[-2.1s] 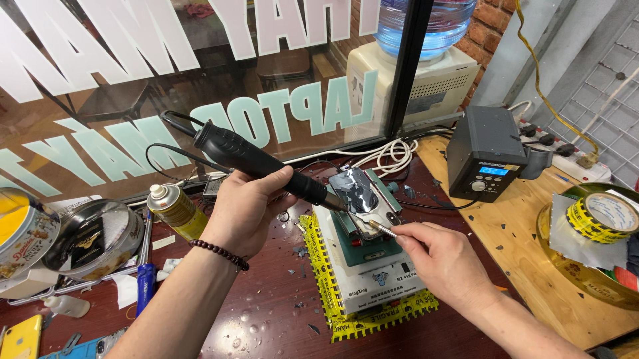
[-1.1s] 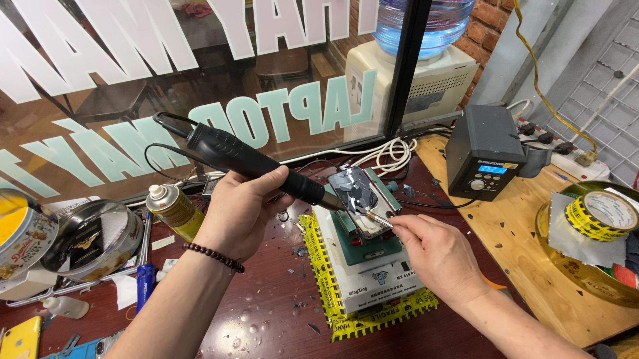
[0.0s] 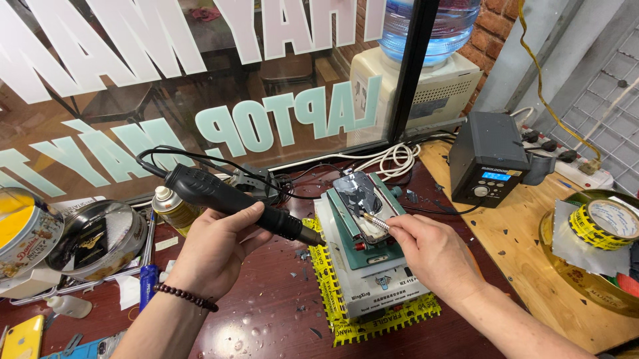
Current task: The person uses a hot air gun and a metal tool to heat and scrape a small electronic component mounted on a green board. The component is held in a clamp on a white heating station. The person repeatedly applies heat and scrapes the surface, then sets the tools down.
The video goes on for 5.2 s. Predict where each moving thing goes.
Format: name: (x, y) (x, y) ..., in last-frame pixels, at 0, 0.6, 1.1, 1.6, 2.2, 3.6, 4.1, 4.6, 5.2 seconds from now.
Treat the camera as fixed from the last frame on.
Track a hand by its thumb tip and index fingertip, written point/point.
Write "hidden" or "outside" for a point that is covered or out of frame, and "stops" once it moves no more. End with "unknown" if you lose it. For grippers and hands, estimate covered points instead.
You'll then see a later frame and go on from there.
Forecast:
black hot air gun: (240, 204) (237, 211) (232, 211) (262, 173) (273, 160) (268, 167) (264, 162) (261, 170) (260, 177)
left hand: (255, 205)/(254, 206) (253, 212)/(251, 210) (248, 213)/(246, 211) (281, 176)/(277, 175) (294, 165)/(290, 165) (289, 171)/(284, 169) (288, 166)/(283, 166) (282, 174)/(277, 172) (280, 180)/(275, 179)
right hand: (393, 230)/(391, 222) (396, 222)/(388, 226) (404, 229)/(403, 223) (398, 237)/(398, 232) (399, 232)/(401, 226) (391, 242)/(391, 237) (391, 236)/(388, 232) (396, 229)/(393, 225) (395, 229)/(392, 224)

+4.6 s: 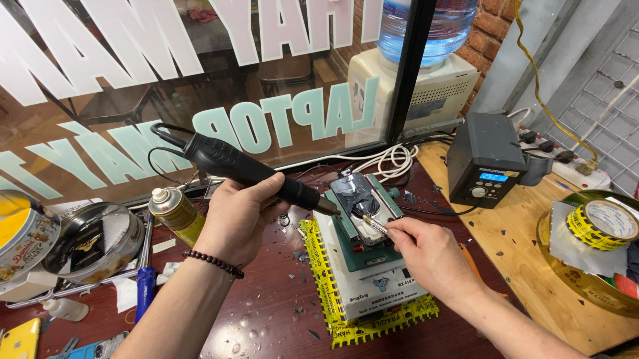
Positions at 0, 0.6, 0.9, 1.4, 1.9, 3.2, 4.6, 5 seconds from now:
black hot air gun: (256, 174) (254, 181) (252, 185) (246, 189) (215, 212) (211, 201) (243, 161) (204, 210)
thin metal scraper knife: (379, 227) (379, 227) (376, 222) (377, 206) (384, 233) (363, 232) (369, 202) (366, 228)
left hand: (276, 177)/(272, 175) (275, 184)/(270, 182) (270, 188)/(266, 184) (263, 191)/(259, 187) (231, 213)/(229, 213) (232, 205)/(228, 202) (266, 168)/(260, 166) (223, 215)/(218, 211)
right hand: (392, 232)/(389, 228) (392, 232)/(389, 227) (387, 236)/(389, 228) (387, 209)/(386, 208) (393, 241)/(396, 236) (373, 239)/(374, 235) (375, 211)/(377, 211) (376, 234)/(378, 233)

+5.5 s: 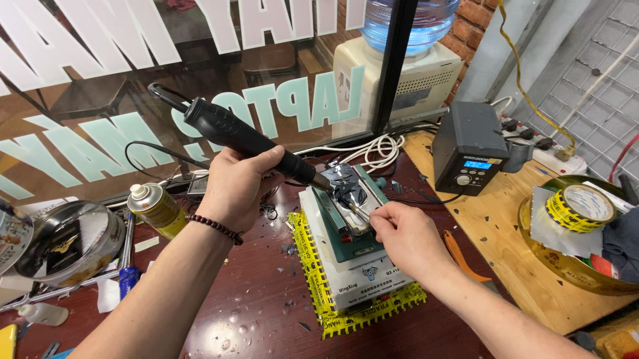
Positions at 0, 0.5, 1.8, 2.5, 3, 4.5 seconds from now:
black hot air gun: (254, 144) (237, 143) (227, 139) (214, 148) (219, 149) (226, 142)
thin metal scraper knife: (364, 215) (354, 213) (331, 214) (337, 201) (339, 216) (323, 211)
left hand: (278, 150)/(271, 148) (261, 151)/(253, 148) (251, 145)/(244, 143) (235, 154)/(230, 151) (241, 154)/(235, 152) (250, 148)/(241, 145)
right hand: (375, 218)/(374, 220) (361, 221)/(357, 212) (335, 221)/(333, 214) (347, 211)/(344, 201) (346, 224)/(344, 215) (331, 222)/(330, 217)

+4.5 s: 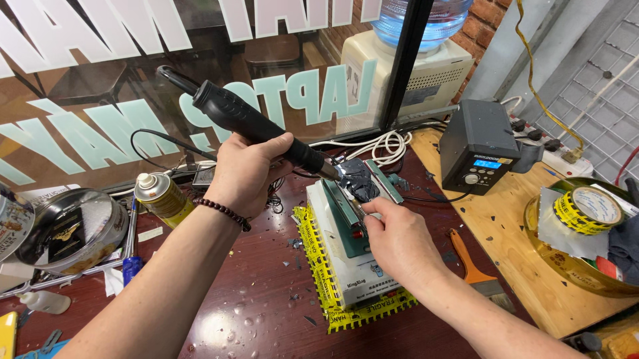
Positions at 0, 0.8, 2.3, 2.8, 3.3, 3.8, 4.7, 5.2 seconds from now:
black hot air gun: (262, 131) (265, 137) (257, 136) (245, 144) (237, 151) (228, 162) (214, 177) (211, 176)
thin metal scraper knife: (358, 205) (368, 213) (369, 210) (364, 199) (366, 192) (365, 188) (365, 205) (357, 203)
left hand: (287, 137)/(276, 134) (290, 143)/(281, 137) (283, 143)/(275, 140) (272, 150)/(263, 145) (262, 156)/(254, 153) (251, 165)/(244, 163) (237, 179)/(234, 178) (234, 180)/(231, 179)
right hand: (368, 217)/(364, 212) (377, 220)/(373, 211) (378, 215)/(369, 210) (369, 200)/(363, 199) (377, 189)/(371, 190) (370, 189)/(363, 189) (371, 212)/(368, 202) (364, 209)/(360, 199)

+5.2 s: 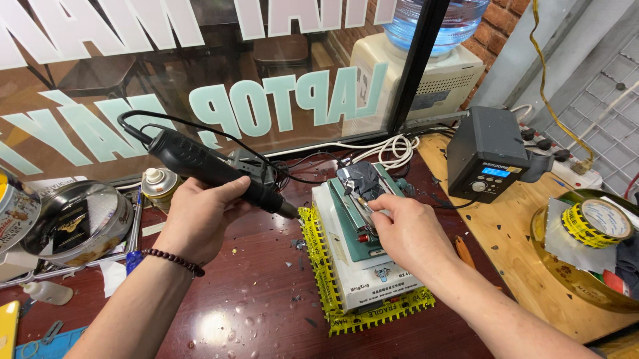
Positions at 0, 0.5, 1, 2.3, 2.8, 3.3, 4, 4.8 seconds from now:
black hot air gun: (221, 175) (261, 124) (258, 121) (252, 134) (272, 130) (264, 130) (259, 130) (277, 123)
thin metal scraper knife: (367, 207) (359, 193) (365, 186) (374, 198) (365, 200) (359, 204) (366, 199) (362, 191)
left hand: (243, 179)/(240, 178) (285, 131)/(279, 128) (283, 125)/(276, 123) (272, 138)/(266, 134) (296, 136)/(287, 135) (288, 137)/(281, 136) (282, 137)/(276, 135) (299, 129)/(290, 125)
right hand: (375, 214)/(371, 204) (366, 202)/(363, 196) (370, 183)/(364, 183) (380, 202)/(377, 197) (370, 211)/(371, 205) (362, 219)/(361, 213) (370, 208)/(370, 198) (368, 199)/(366, 196)

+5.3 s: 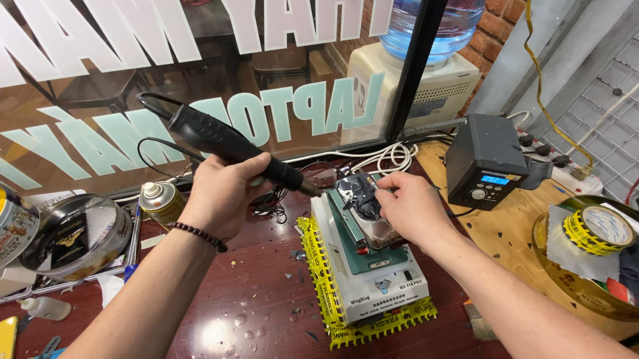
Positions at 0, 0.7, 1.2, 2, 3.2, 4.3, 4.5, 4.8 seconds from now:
black hot air gun: (242, 152) (247, 152) (227, 177) (257, 147) (252, 147) (235, 155) (229, 161) (222, 170)
thin metal scraper knife: (377, 187) (363, 200) (374, 194) (357, 199) (352, 195) (358, 197) (354, 198) (361, 210)
left hand: (262, 157)/(256, 156) (267, 157)/(261, 154) (249, 181)/(244, 178) (279, 150)/(269, 146) (272, 150)/(265, 145) (256, 157)/(248, 154) (250, 165)/(241, 160) (242, 173)/(236, 167)
right hand: (376, 194)/(374, 190) (367, 205)/(362, 203) (380, 201)/(374, 197) (364, 207)/(358, 203) (362, 200)/(359, 197) (361, 207)/(359, 196) (359, 206)/(356, 196) (370, 219)/(365, 207)

